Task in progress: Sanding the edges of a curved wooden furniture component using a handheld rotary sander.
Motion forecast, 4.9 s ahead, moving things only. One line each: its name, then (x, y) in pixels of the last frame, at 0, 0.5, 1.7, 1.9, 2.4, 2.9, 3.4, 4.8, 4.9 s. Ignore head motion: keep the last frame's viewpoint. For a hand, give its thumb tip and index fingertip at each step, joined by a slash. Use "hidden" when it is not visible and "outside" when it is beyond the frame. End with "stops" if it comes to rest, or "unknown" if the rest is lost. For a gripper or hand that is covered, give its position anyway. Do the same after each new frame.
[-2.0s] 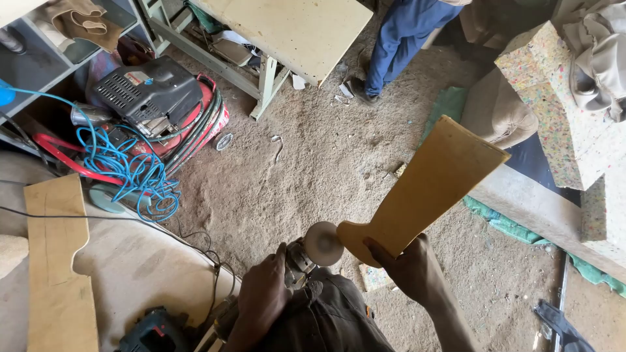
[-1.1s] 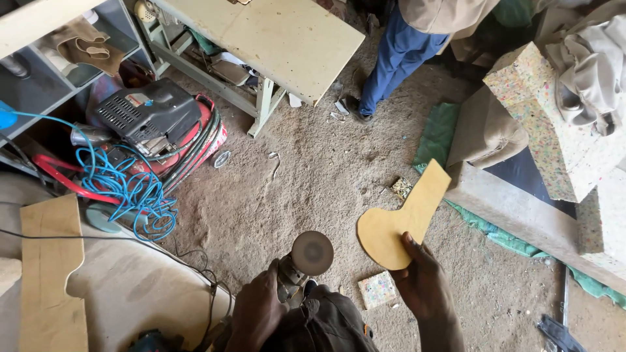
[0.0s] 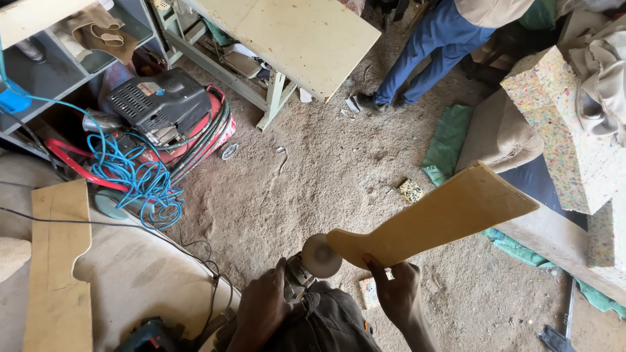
curved wooden piece with a rounded end: (430, 221) (418, 214) (410, 212) (407, 211) (400, 207) (394, 207) (449, 241) (438, 293) (438, 292)
handheld rotary disc sander: (295, 276) (300, 280) (302, 286) stops
left hand: (304, 303)/(282, 259) (292, 312)/(287, 261) (293, 318)/(288, 267) (293, 318)/(289, 268) (276, 309)/(289, 267) (283, 316)/(289, 267) (293, 318)/(289, 268) stops
right hand: (367, 259)/(376, 268) (370, 265)/(372, 253) (371, 269)/(377, 258) (373, 270)/(379, 264) (371, 268)/(380, 271) (374, 268)/(385, 278) (374, 265)/(378, 267) (364, 278)/(371, 274) (365, 279)/(374, 273)

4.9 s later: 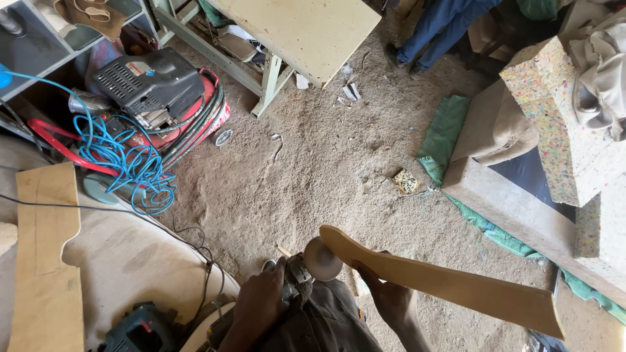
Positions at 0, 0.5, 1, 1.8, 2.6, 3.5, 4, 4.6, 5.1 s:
curved wooden piece with a rounded end: (430, 279) (436, 274) (440, 264) (426, 233) (425, 228) (415, 255) (408, 258) (407, 261) (430, 250)
right hand: (358, 265)/(367, 260) (362, 268)/(368, 257) (368, 267)/(374, 254) (406, 242)/(409, 237) (381, 239)/(379, 232) (359, 254)/(364, 242) (353, 256)/(355, 249) (353, 255)/(355, 250) (375, 255)/(379, 242)

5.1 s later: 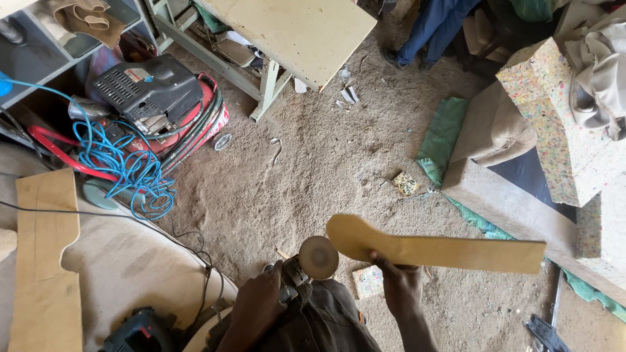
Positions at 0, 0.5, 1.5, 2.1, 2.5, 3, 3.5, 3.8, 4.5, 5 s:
curved wooden piece with a rounded end: (428, 251) (419, 243) (402, 268) (402, 253) (404, 247) (423, 214) (446, 207) (416, 194) (374, 186) (379, 190)
right hand: (373, 256)/(378, 244) (381, 243)/(386, 232) (357, 260)/(356, 264) (370, 250)/(370, 246) (375, 247)/(379, 238) (398, 243)/(405, 219) (425, 224)/(408, 210) (377, 230)/(382, 229) (349, 233)/(361, 235) (355, 237)/(366, 242)

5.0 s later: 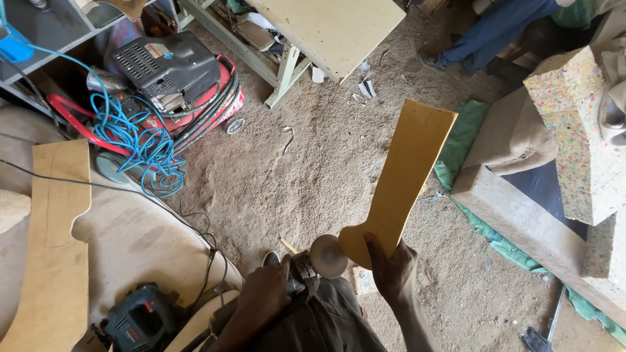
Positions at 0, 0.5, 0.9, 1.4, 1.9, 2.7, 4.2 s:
curved wooden piece with a rounded end: (396, 192) (392, 194) (387, 194) (380, 193) (372, 193) (356, 196) (396, 193)
left hand: (283, 299)/(288, 260) (284, 298)/(290, 263) (280, 296)/(288, 263) (272, 286)/(287, 258) (272, 288)/(287, 259) (270, 291)/(287, 268) (277, 297)/(286, 264)
right hand: (367, 238)/(377, 243) (369, 240)/(378, 243) (368, 240)/(376, 241) (366, 239)/(374, 242) (363, 241)/(375, 249) (356, 239)/(372, 251) (384, 224)/(380, 216)

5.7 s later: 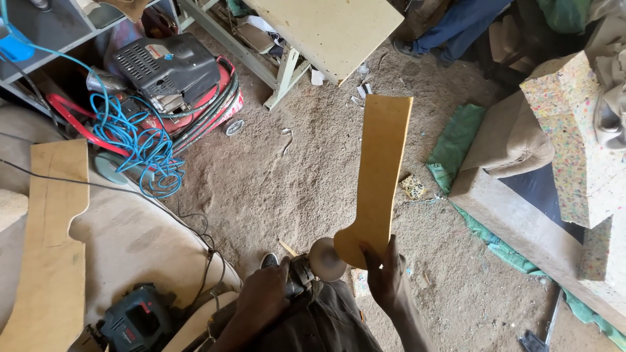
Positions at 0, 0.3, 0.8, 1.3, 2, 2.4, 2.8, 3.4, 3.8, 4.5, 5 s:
curved wooden piece with a rounded end: (377, 190) (370, 192) (362, 191) (351, 198) (368, 180) (350, 187) (341, 194) (387, 178) (345, 195) (319, 208) (321, 213)
left hand: (279, 298)/(287, 263) (276, 294)/(286, 266) (276, 300)/(286, 271) (273, 297)/(285, 259) (277, 299)/(283, 263) (276, 298)/(283, 266) (268, 288)/(283, 266) (284, 306)/(285, 259) (278, 292)/(287, 267) (274, 299)/(284, 270) (271, 295)/(284, 269)
right hand: (364, 247)/(373, 246) (363, 249)/(374, 251) (363, 252)/(380, 232) (363, 250)/(376, 252) (359, 234)/(368, 233) (355, 247)/(362, 239) (355, 246)/(366, 245) (389, 246)/(392, 221) (368, 241)/(375, 249) (353, 245)/(358, 249) (354, 250)/(362, 254)

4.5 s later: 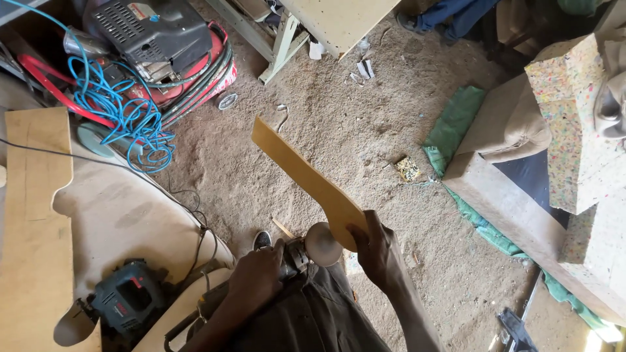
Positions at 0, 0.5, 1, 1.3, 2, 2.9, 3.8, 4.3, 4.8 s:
curved wooden piece with a rounded end: (318, 188) (319, 193) (320, 197) (319, 200) (356, 178) (455, 227) (393, 265) (379, 255) (368, 253)
left hand: (268, 278)/(279, 249) (265, 274)/(279, 248) (264, 273)/(279, 249) (265, 272)/(277, 254) (270, 276)/(278, 240) (257, 264)/(277, 237) (286, 276)/(282, 228) (290, 278)/(281, 239) (278, 288)/(283, 240)
right hand: (351, 227)/(356, 230) (352, 231)/(361, 236) (353, 234)/(360, 237) (353, 234)/(360, 233) (390, 225)/(384, 216) (464, 235)/(467, 226) (376, 242)/(381, 238) (370, 254)/(385, 249) (361, 257)/(370, 240)

